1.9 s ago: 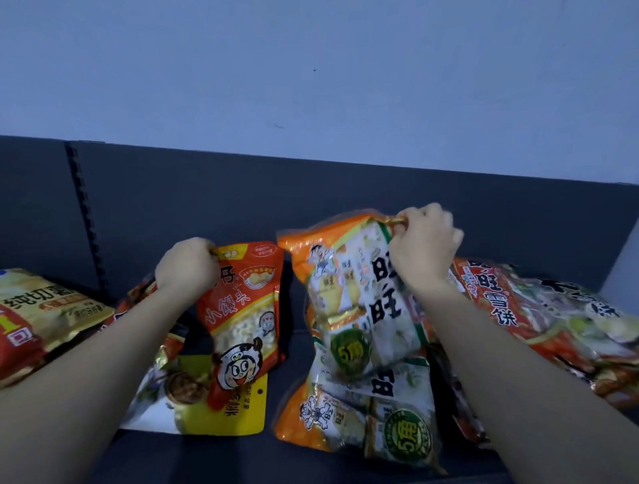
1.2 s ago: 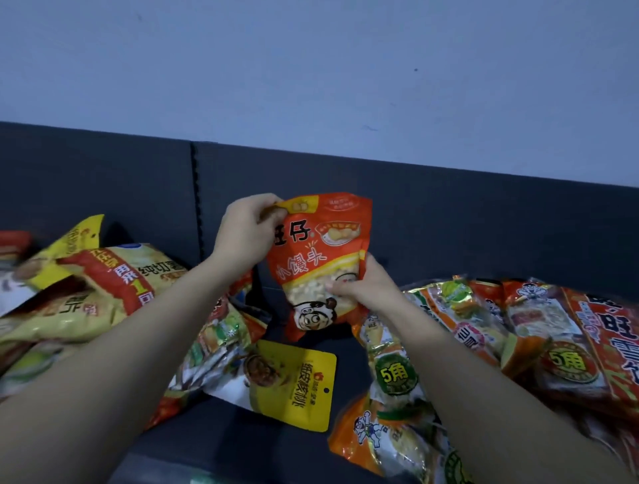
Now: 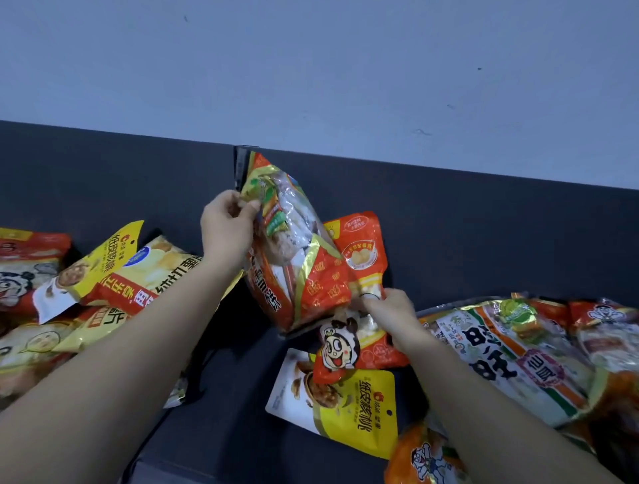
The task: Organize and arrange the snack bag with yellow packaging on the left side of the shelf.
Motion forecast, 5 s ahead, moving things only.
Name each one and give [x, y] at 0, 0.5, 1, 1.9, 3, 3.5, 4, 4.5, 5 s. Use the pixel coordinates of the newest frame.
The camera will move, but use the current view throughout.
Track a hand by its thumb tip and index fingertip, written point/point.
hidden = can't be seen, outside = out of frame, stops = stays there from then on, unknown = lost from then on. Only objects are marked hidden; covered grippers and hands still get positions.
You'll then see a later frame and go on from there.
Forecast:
red mini bun bag with cow mascot: [357, 294] [328, 359] [341, 356] [341, 356] [341, 356] [341, 356] [333, 351] [311, 336] [303, 317]
red snow cracker bag: [290, 245] [300, 241] [328, 251] [448, 254] [577, 303] [582, 293] stops
yellow paper-shell walnut pouch: [334, 401] [334, 401] [334, 401] [334, 401] [334, 401] [334, 401] [334, 401] [335, 403] [279, 369]
left hand: [253, 200]/[248, 214] [268, 191]/[264, 206] [319, 184]/[311, 198] [406, 256]/[409, 268] [602, 324]/[545, 306] [425, 312]/[398, 307] [312, 367]/[288, 356] [297, 379]/[291, 382] [259, 310]/[250, 316]
right hand: [346, 300]/[357, 308] [333, 320]/[333, 326] [341, 277]/[344, 261] [515, 288]/[520, 280] outside [491, 317]/[486, 297] [344, 382]/[355, 344] [331, 376]/[333, 356] [336, 322]/[331, 322]

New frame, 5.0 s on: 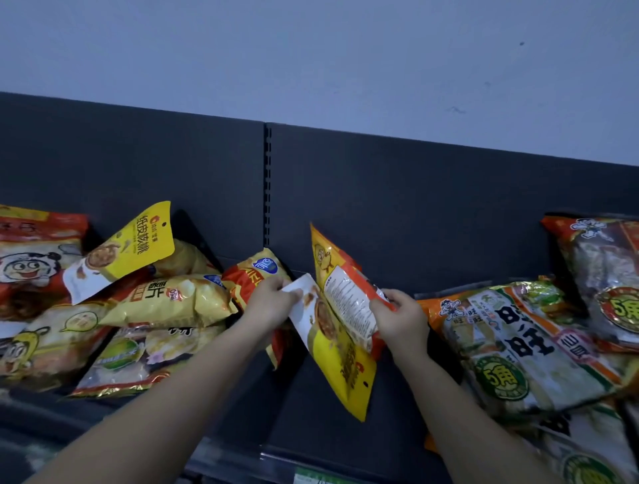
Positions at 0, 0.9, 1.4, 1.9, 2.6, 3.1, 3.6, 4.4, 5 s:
red mini bun bag with cow mascot: [349, 294] [323, 301] [244, 268] [222, 309] [219, 348] stops
yellow paper-shell walnut pouch: [332, 344] [234, 280] [133, 256] [63, 247] [177, 271] [150, 239] [157, 239] [184, 263] [134, 342]
pale large snow cracker bag: [145, 359] [145, 359] [145, 359] [145, 359] [160, 359] [166, 335] [203, 327] [358, 289] [374, 329]
yellow and red potato chip bag: [258, 284] [258, 284] [258, 284] [258, 284] [258, 284] [258, 284] [258, 284] [258, 284] [300, 299]
yellow and red potato chip bag: [170, 299] [170, 299] [170, 299] [170, 299] [178, 320] [176, 294] [184, 295] [192, 292] [192, 292]
left hand: [297, 289]/[291, 295] [184, 252]/[183, 263] [104, 234]/[97, 243] [47, 229]/[41, 233] [170, 301]/[142, 304] [151, 283]/[123, 278] [165, 282]/[153, 288] [223, 296]/[244, 258] [285, 373]/[322, 339]
right hand: [374, 299]/[369, 300] [352, 299]/[350, 294] [310, 285]/[316, 275] [276, 334]/[297, 326] [188, 344]/[228, 334] [233, 305]/[233, 309] [286, 258]/[273, 263] [459, 294]/[452, 285] [451, 317]/[442, 317]

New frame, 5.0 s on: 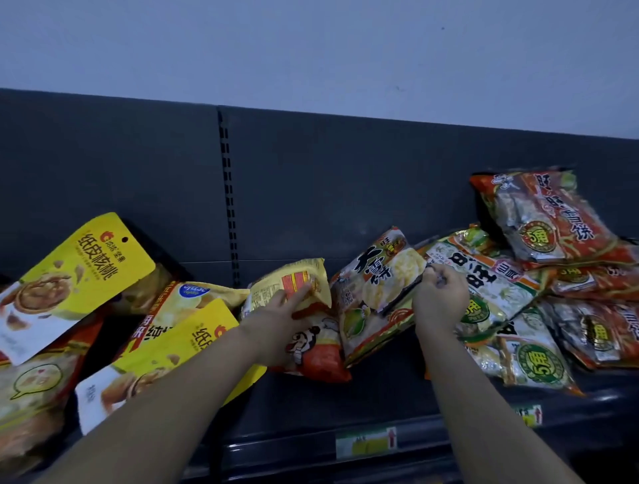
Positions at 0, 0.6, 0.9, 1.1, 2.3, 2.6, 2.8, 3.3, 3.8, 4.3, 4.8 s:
pale large snow cracker bag: [379, 294] [362, 307] [353, 324] [348, 329] [433, 253] [578, 234] outside outside outside outside outside
yellow and red potato chip bag: [290, 286] [275, 276] stops
left hand: [295, 359]/[320, 318] [247, 328]/[260, 319] [238, 325]/[252, 317] [240, 329]/[252, 324] [386, 286]/[383, 299] [503, 257]/[502, 268] [582, 257]/[576, 270] outside outside outside outside/[631, 232]
right hand: [433, 270]/[424, 272] [419, 303]/[420, 288] [380, 321]/[407, 320] [386, 319]/[384, 323] [510, 264]/[516, 253] outside outside outside outside outside outside

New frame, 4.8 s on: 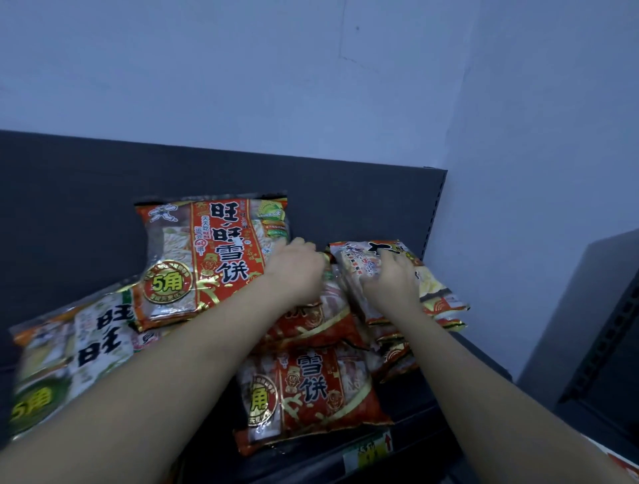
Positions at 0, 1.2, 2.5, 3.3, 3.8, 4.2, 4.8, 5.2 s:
left hand: [321, 272]/[316, 263] outside outside outside outside outside outside outside
right hand: [363, 273]/[378, 255] outside outside outside outside outside outside outside

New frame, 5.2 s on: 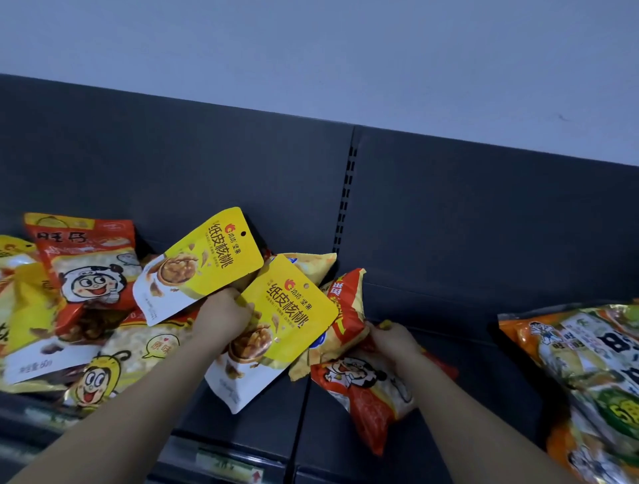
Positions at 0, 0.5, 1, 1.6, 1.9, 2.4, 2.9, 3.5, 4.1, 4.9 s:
red mini bun bag with cow mascot: [374, 387] [382, 399] [407, 383] [403, 391] stops
yellow paper-shell walnut pouch: [270, 331] [272, 353] [272, 361] [283, 318] [240, 268] [169, 264] [122, 228] [289, 220] [498, 225] [436, 263]
yellow paper-shell walnut pouch: [198, 264] [198, 264] [198, 264] [198, 264] [198, 264] [162, 268] [160, 243] [282, 250] hidden hidden
red mini bun bag with cow mascot: [88, 269] [88, 269] [88, 269] [88, 269] [88, 269] [87, 263] [98, 269] [245, 240] [365, 244] [393, 371]
left hand: [250, 303]/[244, 304] [299, 313]/[287, 297] [328, 367]/[308, 296] [262, 285]/[248, 300] [216, 240]/[214, 254] [109, 242]/[88, 228] [81, 245]/[52, 220] [220, 211]/[189, 170] [346, 227]/[315, 187] [360, 381]/[358, 312]
right hand: [361, 319]/[371, 335] [341, 387]/[374, 354] [392, 376]/[377, 350] [340, 257]/[318, 279] [270, 257]/[271, 262] [238, 246]/[246, 239] [233, 220]/[221, 213] [384, 204]/[379, 196] [558, 201]/[559, 196] [467, 233]/[465, 232]

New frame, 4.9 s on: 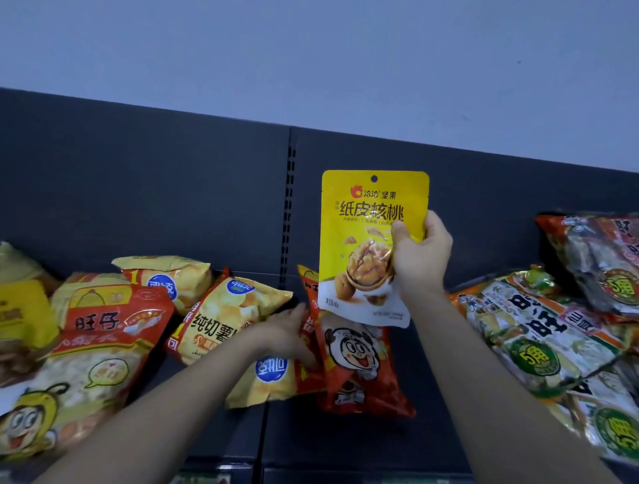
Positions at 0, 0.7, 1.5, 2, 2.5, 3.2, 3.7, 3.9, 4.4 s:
yellow paper-shell walnut pouch: [369, 247] [221, 256] [234, 226] [349, 174] [307, 213] [71, 227] outside outside [45, 337]
yellow paper-shell walnut pouch: hidden hidden hidden hidden hidden hidden outside [15, 331] [72, 255]
mini bun bag with bee mascot: [85, 367] [77, 370] [133, 273] [301, 283] [326, 293] stops
yellow herbal walnut pouch: [22, 339] [22, 339] [22, 339] [22, 339] [22, 339] [22, 339] [8, 355] outside outside
left hand: [318, 369]/[311, 306] [160, 316]/[157, 304] [147, 286]/[148, 245] [329, 264]/[297, 255] [234, 249]/[254, 253] [29, 238]/[53, 254] outside outside outside
right hand: [398, 221]/[396, 220] [261, 226]/[256, 215] [285, 206]/[280, 194] [397, 148]/[394, 139] [342, 189]/[341, 178] [140, 201]/[132, 189] [49, 174]/[39, 160] [66, 207]/[56, 197] [72, 278]/[120, 237]

